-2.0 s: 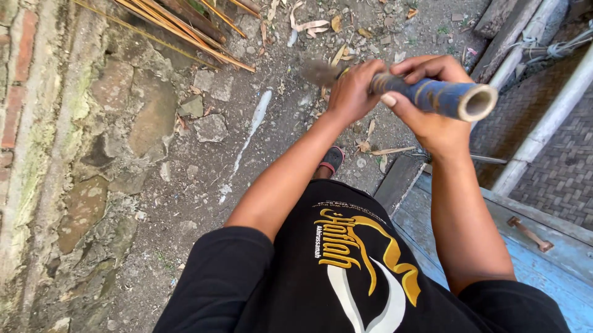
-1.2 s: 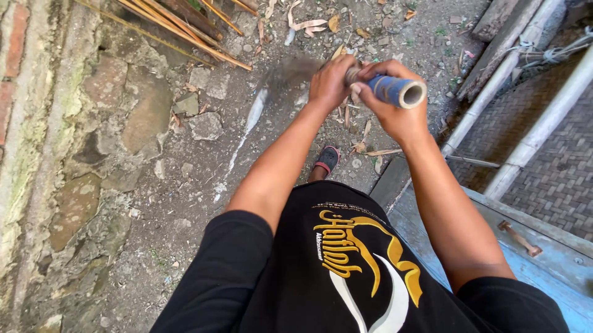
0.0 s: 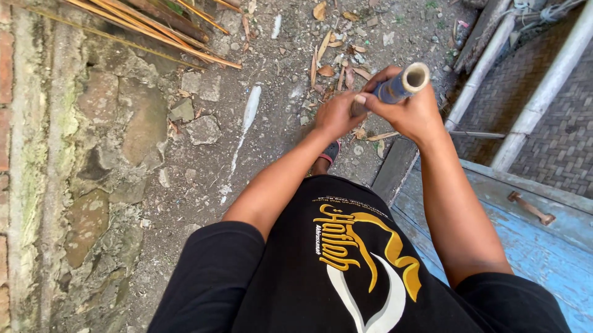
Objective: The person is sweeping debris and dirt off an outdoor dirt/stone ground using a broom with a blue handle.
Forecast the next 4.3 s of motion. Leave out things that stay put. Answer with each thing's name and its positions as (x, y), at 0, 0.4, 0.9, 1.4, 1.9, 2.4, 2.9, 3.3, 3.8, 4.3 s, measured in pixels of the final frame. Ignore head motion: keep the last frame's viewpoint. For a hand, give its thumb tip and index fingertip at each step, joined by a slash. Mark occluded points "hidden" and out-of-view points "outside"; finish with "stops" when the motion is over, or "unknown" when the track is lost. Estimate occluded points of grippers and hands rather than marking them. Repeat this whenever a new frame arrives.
stick broom with blue handle: (372, 97) (409, 52) (433, 52) (408, 52) outside outside (324, 86) (314, 68) (288, 112) (245, 238)
left hand: (366, 117)/(361, 98) (401, 60)/(407, 43) (425, 56)/(430, 42) (398, 92)/(403, 66) outside (360, 34)/(375, 30) (321, 127)/(337, 129) (320, 67)/(330, 71) (291, 110)/(304, 114) (259, 230)/(264, 238)
right hand: (360, 103)/(371, 91) (406, 59)/(425, 49) (434, 60)/(457, 48) (404, 18)/(425, 16) outside outside (324, 34)/(339, 54) (293, 38)/(312, 48) (252, 117)/(272, 124) (228, 236)/(235, 251)

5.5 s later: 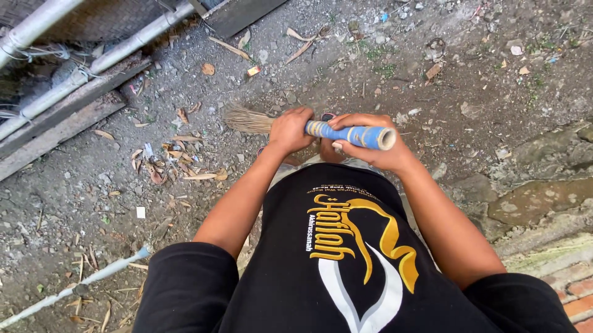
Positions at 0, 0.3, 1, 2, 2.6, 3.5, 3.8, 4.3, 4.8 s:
stick broom with blue handle: (313, 128) (352, 100) (310, 89) (274, 62) (153, 111) (91, 114) (128, 90) (99, 134) (77, 141)
left hand: (312, 135)/(309, 119) (352, 109)/(348, 91) (319, 95)/(312, 82) (295, 65)/(289, 50) (181, 106)/(174, 99) (138, 105)/(122, 98) (153, 86)/(151, 73) (133, 129)/(117, 122) (126, 136)/(111, 125)
right hand: (338, 146)/(336, 130) (365, 124)/(370, 105) (320, 114)/(315, 98) (271, 98)/(262, 81) (146, 149)/(127, 136) (77, 152)/(54, 145) (114, 127)/(98, 120) (99, 151)/(84, 148) (49, 162)/(33, 153)

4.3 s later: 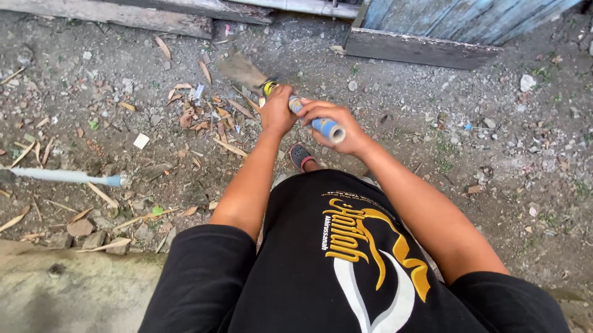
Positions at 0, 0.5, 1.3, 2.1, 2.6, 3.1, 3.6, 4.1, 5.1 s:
stick broom with blue handle: (293, 104) (330, 124) (337, 112) (336, 125) (301, 150) (205, 145) (257, 114) (251, 82) (210, 35)
left hand: (300, 109)/(292, 95) (334, 131)/(333, 114) (338, 121)/(341, 106) (347, 133)/(345, 116) (303, 148)/(308, 131) (218, 148)/(216, 134) (267, 113)/(265, 103) (264, 73)/(268, 65) (224, 33)/(230, 22)
right hand: (311, 133)/(305, 122) (352, 151)/(351, 137) (335, 141)/(335, 127) (337, 149)/(343, 136) (280, 165)/(283, 156) (202, 173)/(197, 160) (260, 142)/(256, 131) (224, 99)/(228, 85) (193, 41)/(179, 22)

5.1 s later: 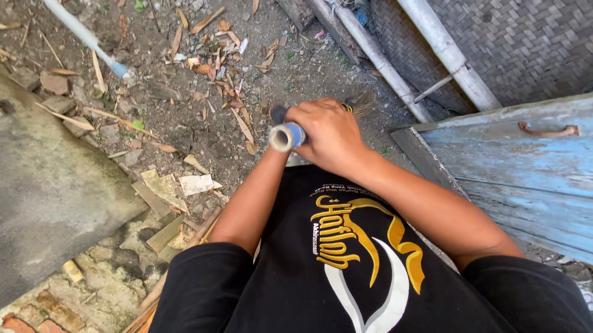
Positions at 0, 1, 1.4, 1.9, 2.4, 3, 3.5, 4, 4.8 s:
stick broom with blue handle: (306, 125) outside (124, 4) outside outside outside outside outside outside
left hand: (317, 115)/(329, 108) outside (167, 5)/(168, 0) outside outside outside outside outside outside
right hand: (291, 142)/(293, 125) (110, 12)/outside outside outside outside outside outside outside outside

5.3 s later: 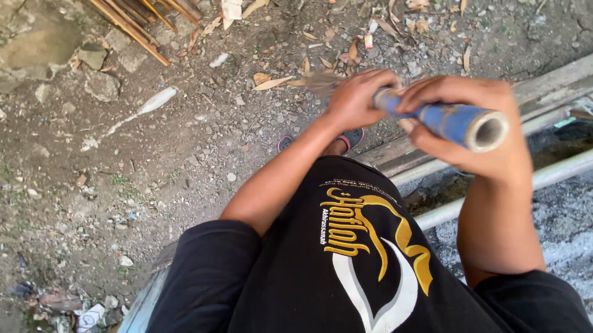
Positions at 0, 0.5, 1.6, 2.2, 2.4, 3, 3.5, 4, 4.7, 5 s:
stick broom with blue handle: (385, 99) (271, 127) (339, 121) (315, 108) (360, 86) (399, 79) (328, 105) (436, 68) (379, 107) (401, 99)
left hand: (385, 110)/(393, 85) (281, 136)/(276, 118) (345, 132)/(346, 112) (318, 111)/(319, 97) (363, 92)/(365, 71) (397, 96)/(398, 73) (321, 111)/(323, 96) (433, 81)/(436, 61) (370, 121)/(369, 104) (392, 115)/(390, 97)
right hand: (412, 125)/(416, 109) (270, 146)/(272, 130) (339, 158)/(347, 141) (312, 138)/(317, 122) (350, 117)/(358, 103) (404, 111)/(416, 97) (335, 123)/(339, 111) (421, 94)/(433, 88) (402, 112)/(410, 100) (421, 108)/(427, 95)

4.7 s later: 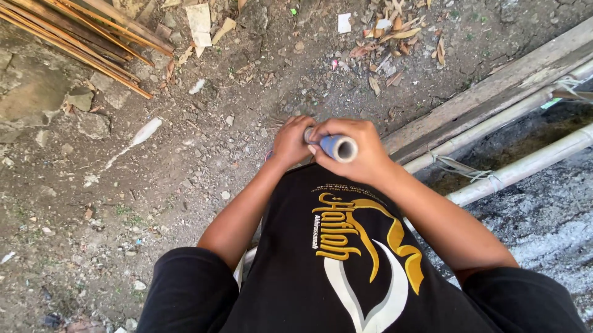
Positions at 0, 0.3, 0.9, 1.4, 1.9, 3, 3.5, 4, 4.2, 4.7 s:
stick broom with blue handle: (311, 136) (337, 123) (399, 80) (253, 72) (218, 5) outside outside outside outside outside
left hand: (319, 143)/(315, 127) (342, 133)/(338, 116) (407, 86)/(406, 68) (266, 84)/(262, 64) (244, 27)/(239, 7) outside outside outside outside outside
right hand: (315, 149)/(320, 137) (338, 139)/(341, 128) (389, 109)/(400, 98) (265, 95)/(267, 76) (205, 9)/outside outside outside outside outside outside

